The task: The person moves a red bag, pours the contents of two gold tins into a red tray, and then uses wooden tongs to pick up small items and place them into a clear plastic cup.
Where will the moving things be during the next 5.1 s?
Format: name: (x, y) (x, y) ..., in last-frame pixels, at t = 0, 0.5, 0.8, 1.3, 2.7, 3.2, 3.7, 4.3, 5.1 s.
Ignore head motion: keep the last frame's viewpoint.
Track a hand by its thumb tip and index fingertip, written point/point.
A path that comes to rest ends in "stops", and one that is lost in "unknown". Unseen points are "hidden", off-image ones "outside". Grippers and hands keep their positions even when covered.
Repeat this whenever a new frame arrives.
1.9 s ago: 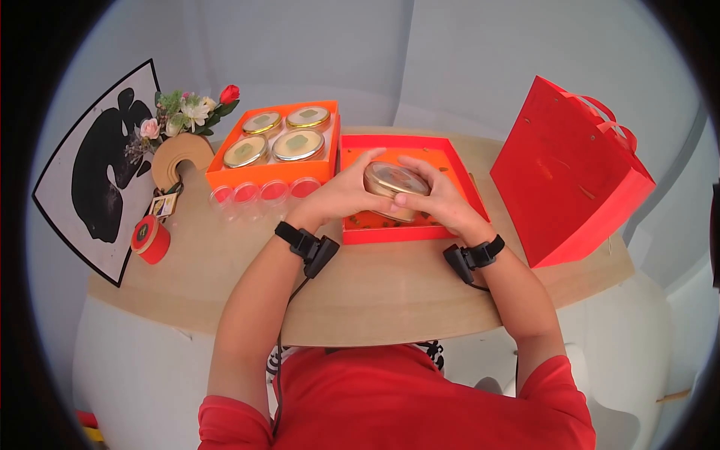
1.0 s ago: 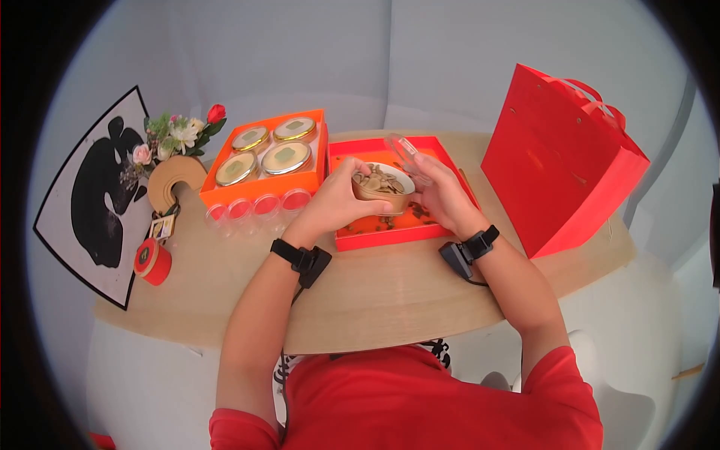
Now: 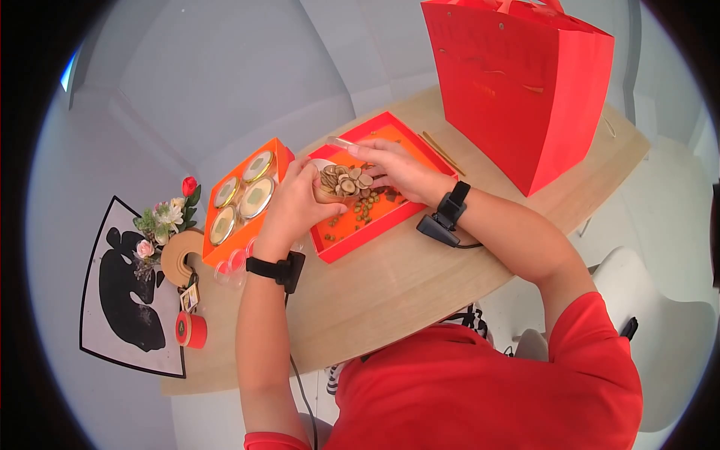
round gold tin: (336, 183) (334, 183) (335, 182) (333, 184) (322, 172) (323, 166) (325, 167) (325, 149) (323, 137)
clear gold-rimmed tin lid: (342, 144) (341, 143) (341, 143) (341, 142) (350, 136) (354, 132) (354, 132) (358, 128) (359, 125)
bunch of round brown dried slices: (345, 180) (345, 180) (346, 178) (350, 181) (376, 193) stops
left hand: (339, 209)/(312, 188) (340, 209)/(315, 190) (341, 208)/(316, 188) (341, 206)/(322, 183) (306, 199)/(304, 178) (315, 196)/(311, 172) (318, 196)/(315, 171) (308, 174)/(311, 159) (312, 170)/(311, 142)
right hand: (352, 147)/(354, 153) (352, 147)/(354, 153) (352, 147)/(352, 154) (353, 145)/(354, 149) (356, 141)/(362, 144) (359, 137)/(363, 143) (358, 137)/(360, 145) (362, 134)/(367, 141) (365, 130)/(365, 141)

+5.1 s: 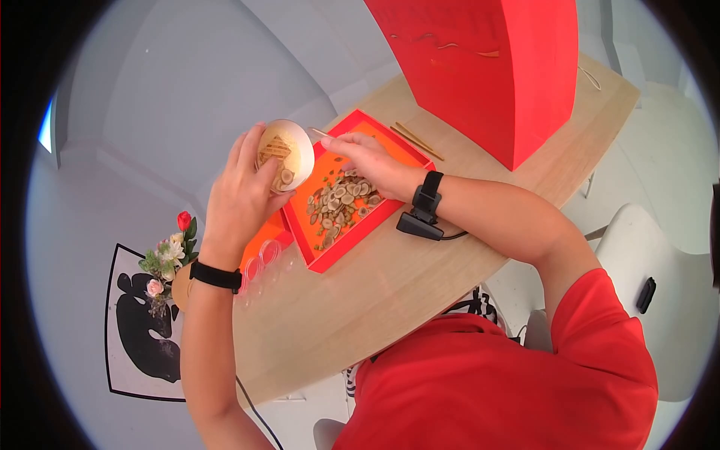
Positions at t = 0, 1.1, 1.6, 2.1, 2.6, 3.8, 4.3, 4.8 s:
round gold tin: (282, 156) (266, 156) (264, 151) (289, 165) (286, 177) (310, 185) (307, 188) (313, 190)
clear gold-rimmed tin lid: (322, 133) (316, 133) (320, 132) (318, 135) (318, 136) (320, 143) (315, 148) (319, 151)
left hand: (280, 190)/(271, 164) (261, 186)/(256, 167) (258, 180)/(255, 162) (292, 195)/(280, 175) (299, 207)/(278, 181) (328, 218)/(291, 200) (328, 222)/(303, 194) (305, 208)/(289, 200)
right hand: (325, 138)/(334, 146) (321, 140)/(333, 138) (322, 139)/(332, 141) (321, 143)/(335, 144) (321, 141)/(329, 146) (316, 180)/(316, 155) (314, 187)/(312, 158) (318, 181)/(316, 154)

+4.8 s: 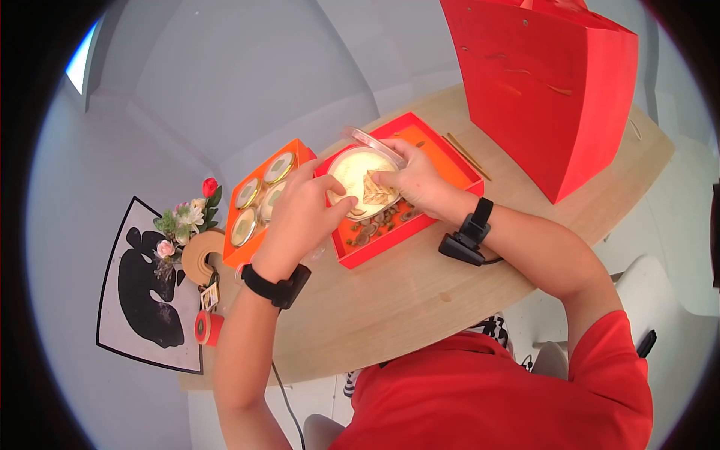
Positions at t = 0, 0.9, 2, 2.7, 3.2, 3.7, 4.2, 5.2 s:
round gold tin: (363, 183) (367, 180) (388, 149) (386, 154) (385, 156) (385, 158) (385, 158) (379, 155)
clear gold-rimmed tin lid: (376, 146) (376, 146) (407, 116) (402, 122) (401, 124) (400, 125) (397, 125) (400, 119)
left hand: (353, 201)/(336, 189) (357, 197)/(345, 193) (437, 302)/(433, 285) (440, 296)/(413, 286) (433, 297)/(429, 286) (445, 330)/(441, 313) (443, 342)/(449, 334) (382, 204)/(352, 169)
right hand: (370, 176)/(371, 148) (376, 168)/(378, 144) (401, 143)/(411, 124) (399, 148)/(409, 128) unknown

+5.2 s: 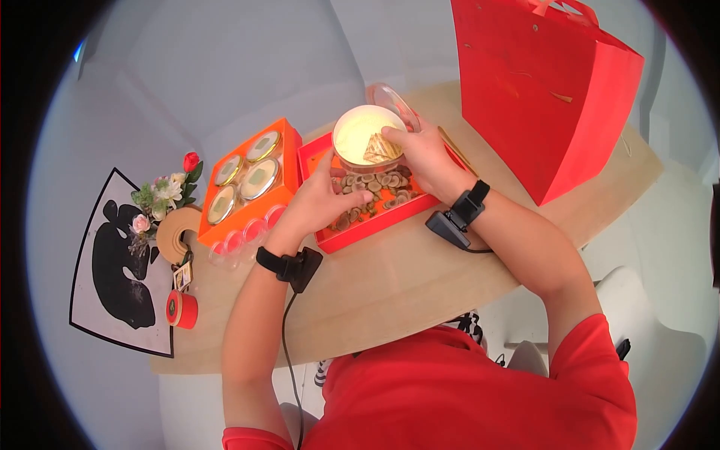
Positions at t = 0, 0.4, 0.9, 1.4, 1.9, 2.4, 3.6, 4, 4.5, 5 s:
round gold tin: (369, 139) (350, 160) (345, 176) (358, 178) (355, 186) (354, 186) (338, 187) (333, 200) (333, 202) (332, 196)
clear gold-rimmed tin lid: (395, 106) (368, 122) (355, 136) (361, 137) (354, 144) (353, 146) (341, 150) (330, 175) (326, 189) (326, 183)
left hand: (368, 188)/(340, 151) (359, 170)/(331, 143) (343, 177)/(326, 166) (353, 178)/(336, 169) (342, 177)/(331, 171) (361, 209)/(332, 165) (303, 180)/(326, 172) (281, 180)/(320, 176) (295, 185)/(327, 182) (297, 187)/(318, 177)
right hand: (385, 128)/(386, 119) (364, 145)/(365, 123) (367, 171)/(353, 147) (359, 168)/(363, 148) (354, 157)/(358, 155) (354, 159)/(358, 158) (341, 167)/(338, 136) (339, 199)/(330, 157) (343, 224)/(320, 170) (341, 157)/(339, 143)

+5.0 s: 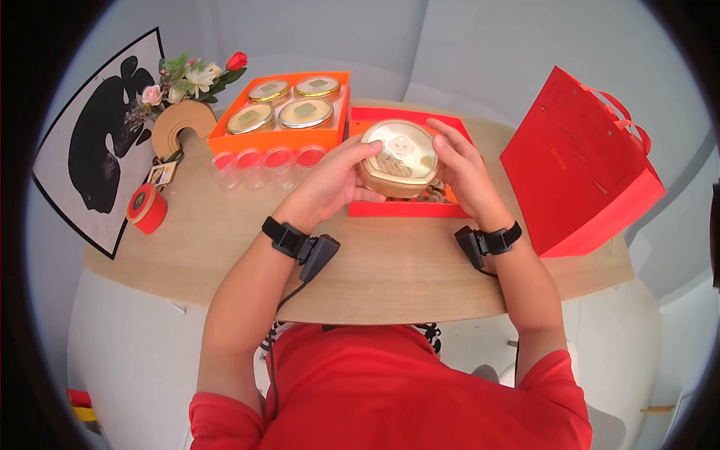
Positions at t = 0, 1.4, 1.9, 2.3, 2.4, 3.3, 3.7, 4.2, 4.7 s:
round gold tin: (398, 165) (391, 157) (391, 147) (391, 148) (391, 149) (397, 125) (171, 107) (190, 146) (204, 142)
clear gold-rimmed tin lid: (399, 152) (392, 150) (391, 143) (391, 144) (390, 144) (402, 122) (177, 100) (192, 135) (206, 135)
left hand: (378, 139)/(389, 142) (381, 137)/(381, 131) (382, 148)/(378, 130) (382, 154)/(379, 130) (383, 156)/(380, 131) (381, 138)/(370, 114) (172, 115)/(177, 120) (187, 139)/(189, 150) (191, 143)/(191, 158)
right hand: (434, 138)/(422, 124) (417, 158)/(409, 138) (414, 159)/(407, 141) (414, 158)/(407, 143) (410, 165)/(407, 145) (430, 144)/(414, 133) (426, 148)/(408, 156) (414, 158)/(403, 169) (409, 163)/(401, 171)

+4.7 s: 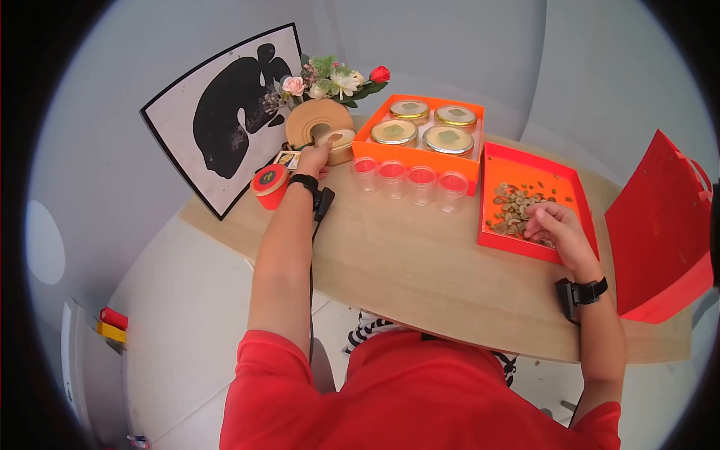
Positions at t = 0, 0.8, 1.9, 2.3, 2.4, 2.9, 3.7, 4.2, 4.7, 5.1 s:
left hand: (329, 139)/(324, 153) (396, 128)/(394, 128) (339, 135)/(346, 131) (341, 129)/(350, 135) (342, 126)/(350, 136) (348, 127)/(354, 138) stops
right hand: (538, 208)/(528, 214) (604, 188)/(600, 193) (594, 203)/(587, 205) (605, 207)/(602, 211) (604, 209)/(602, 213) (598, 212)/(597, 215) (593, 214)/(593, 217) stops

